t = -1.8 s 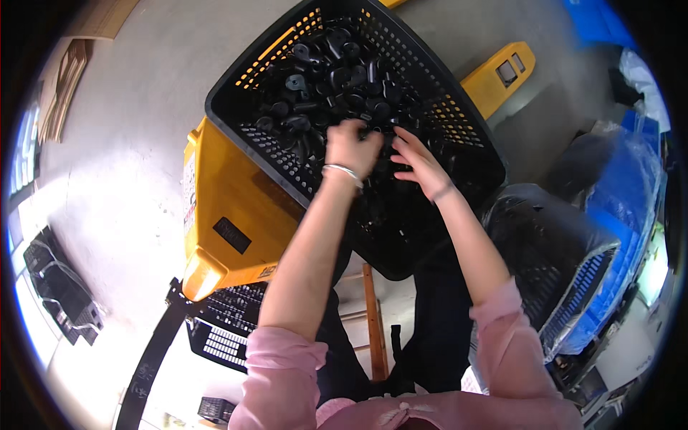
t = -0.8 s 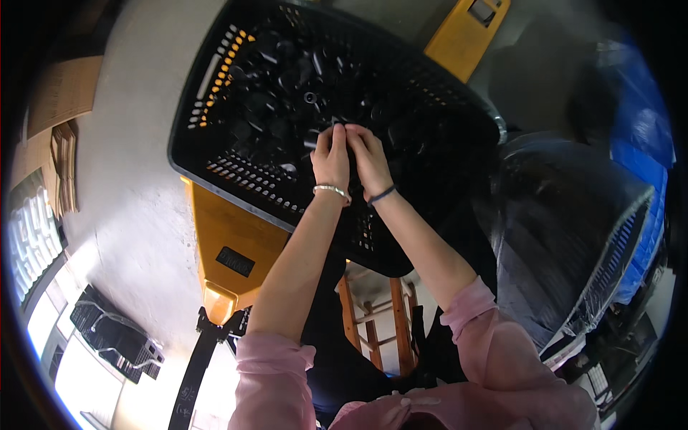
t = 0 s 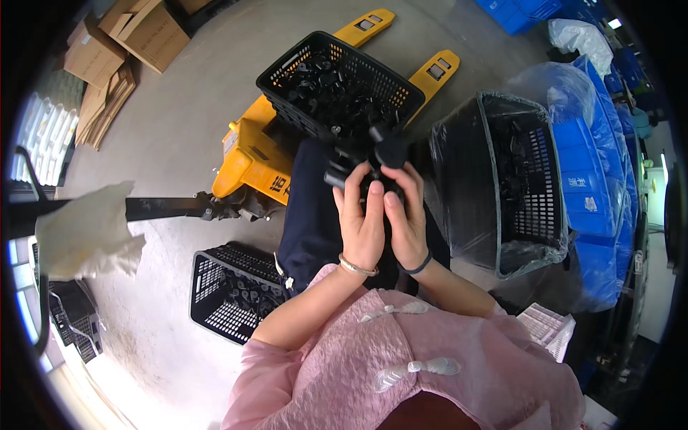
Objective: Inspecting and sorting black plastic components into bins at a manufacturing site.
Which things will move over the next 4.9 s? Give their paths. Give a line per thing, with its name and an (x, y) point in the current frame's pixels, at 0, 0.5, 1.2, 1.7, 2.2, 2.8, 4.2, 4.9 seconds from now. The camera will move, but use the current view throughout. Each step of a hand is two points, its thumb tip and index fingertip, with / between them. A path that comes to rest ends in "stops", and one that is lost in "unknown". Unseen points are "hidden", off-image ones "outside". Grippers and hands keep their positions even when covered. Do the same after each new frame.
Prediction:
handful of black plastic parts: (363, 159) (347, 201) hidden hidden hidden hidden hidden hidden
black plastic caster housing: hidden hidden (368, 190) (390, 192) (385, 189) (382, 191) (401, 213) hidden
left hand: (375, 186)/(369, 167) (353, 216)/(348, 199) (348, 208)/(346, 200) (387, 210)/(382, 180) (376, 205)/(389, 194) (383, 214)/(389, 182) (386, 216)/(387, 177) (354, 180)/(352, 165)
right hand: (388, 195)/(387, 170) (358, 224)/(363, 201) (376, 189)/(363, 179) (404, 196)/(396, 171) (402, 190)/(391, 168) (413, 181)/(407, 161) (410, 218)/(404, 203) (507, 160)/(531, 136)

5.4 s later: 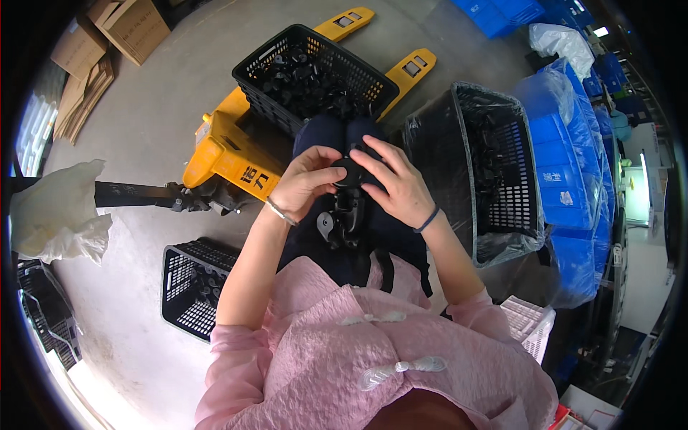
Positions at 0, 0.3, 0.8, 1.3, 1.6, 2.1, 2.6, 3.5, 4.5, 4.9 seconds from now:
black plastic caster housing: (347, 172) (345, 164) (370, 160) (364, 168) (361, 165) (360, 164) (367, 170) (355, 171) (369, 161) (389, 155)
left hand: (340, 170)/(335, 158) (325, 143)/(345, 152) (341, 151)/(353, 142) (332, 151)/(352, 146) (322, 149)/(350, 147) (325, 152)/(350, 151) (348, 190)/(351, 143) (338, 179)/(355, 174) (347, 171)/(350, 145) (372, 178)/(372, 137)
right hand: (370, 182)/(358, 152) (368, 176)/(364, 156) (393, 160)/(367, 170) (388, 163)/(361, 161) (386, 167)/(366, 157) (378, 181)/(381, 153) (385, 186)/(386, 141) (380, 182)/(370, 142) (390, 176)/(388, 149) (416, 151)/(388, 162)

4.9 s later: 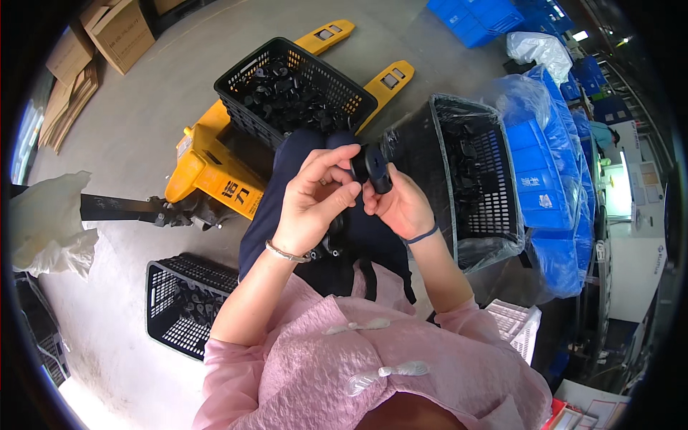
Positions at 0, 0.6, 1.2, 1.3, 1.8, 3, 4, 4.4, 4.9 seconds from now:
black plastic caster housing: (372, 168) (399, 166) hidden hidden hidden hidden hidden hidden hidden
black plastic caster housing: hidden hidden hidden (330, 208) (361, 191) (347, 191) (342, 186) (347, 189) (338, 192)
left hand: (356, 190)/(356, 151) (342, 167)/(343, 138) (339, 214)/(331, 199) (320, 209)/(330, 197) (337, 208)/(349, 175) (338, 172)/(340, 168) (309, 149)/(335, 159) (329, 187)/(336, 180) (322, 170)/(332, 171)
right hand: (398, 163)/(371, 175) (415, 168)/(383, 170) (413, 182)/(412, 162) (356, 212)/(339, 198) (370, 203)/(364, 200) (350, 214)/(357, 182) (344, 209)/(356, 173) (348, 209)/(362, 171) (338, 217)/(352, 178)

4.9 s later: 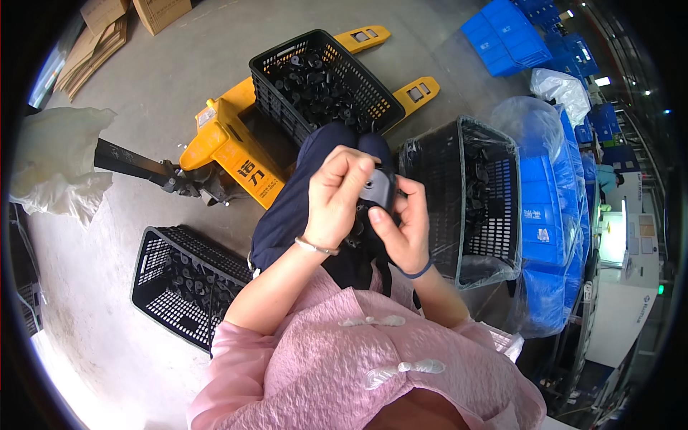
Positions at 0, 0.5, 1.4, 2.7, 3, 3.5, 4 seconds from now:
black plastic caster housing: (376, 188) (376, 169) (381, 185) (373, 177) (208, 184) (94, 225) (110, 226)
white cloth rag: (60, 163) (60, 163) (60, 163) (60, 163) (60, 163) (46, 167) (47, 167)
left hand: (367, 164)/(375, 166) (378, 181)/(363, 134) (389, 203)/(384, 170) (387, 194)/(377, 171) (220, 187)/(210, 173) (101, 228)/(100, 214) (121, 217)/(122, 200)
right hand: (372, 211)/(390, 177) (399, 186)/(403, 161) (391, 185)/(395, 188) (399, 160)/(387, 157) (270, 141)/(262, 139) (99, 196)/(97, 190) (100, 207)/(99, 194)

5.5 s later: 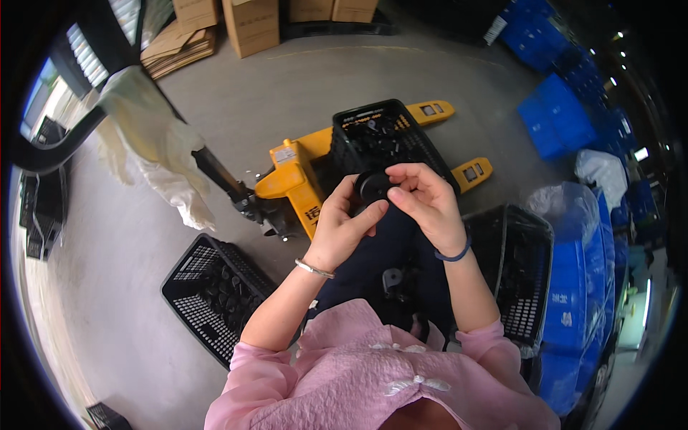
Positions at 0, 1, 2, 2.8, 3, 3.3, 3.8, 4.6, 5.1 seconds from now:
black plastic caster housing: (373, 187) (438, 211) (463, 221) hidden hidden hidden hidden hidden hidden
black plastic caster housing: hidden hidden hidden hidden (400, 270) (414, 245) (431, 247) hidden hidden
left hand: (385, 205)/(380, 188) (439, 234)/(444, 196) (442, 242)/(454, 205) (382, 284)/(399, 269) (389, 260)/(391, 248) (400, 228)/(410, 231) (414, 243)/(419, 230) (386, 284)/(412, 269) (407, 265)/(428, 239)
right hand: (391, 190)/(390, 175) (455, 201)/(450, 189) (475, 227)/(476, 198) (492, 256)/(494, 240) (412, 282)/(416, 255) (422, 265)/(426, 243) (452, 251)/(429, 249) (534, 266)/(548, 255) (424, 273)/(422, 255)

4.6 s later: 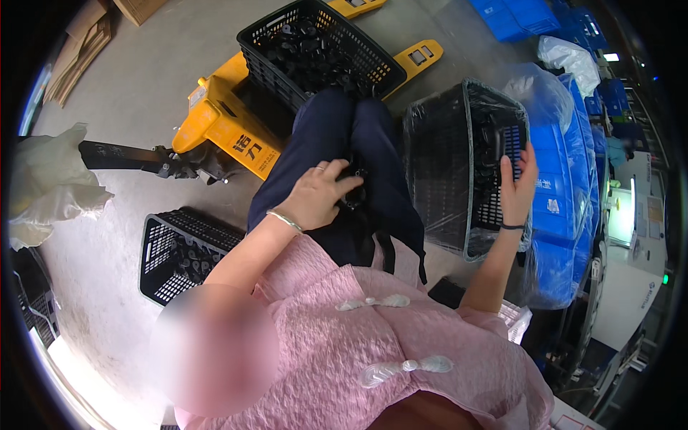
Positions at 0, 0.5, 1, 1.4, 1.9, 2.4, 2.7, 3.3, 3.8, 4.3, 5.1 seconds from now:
black plastic caster housing: hidden (364, 167) (370, 156) (370, 150) (373, 161) (455, 159) hidden hidden hidden hidden hidden
black plastic caster housing: hidden hidden (356, 195) (356, 195) (356, 195) (356, 195) (363, 187) (377, 171) (383, 167) (377, 177) (370, 171)
left hand: (333, 202)/(358, 179) (346, 177)/(361, 141) (351, 169)/(353, 133) (350, 169)/(352, 132) (355, 175)/(358, 132) (335, 178)/(343, 156) (356, 200)/(355, 177) (341, 180)/(351, 159) (347, 178)/(359, 156) (349, 181)/(361, 159) (346, 177)/(359, 149)
right hand: (512, 157)/(529, 144) (368, 185)/(363, 161) (387, 178)/(389, 146) (391, 170)/(381, 151) (395, 171)/(393, 143) (474, 169)/(471, 157) (465, 164)/(473, 146) (393, 175)/(388, 154) (398, 175)/(395, 151) (397, 181)/(394, 160) (401, 190)/(402, 176)

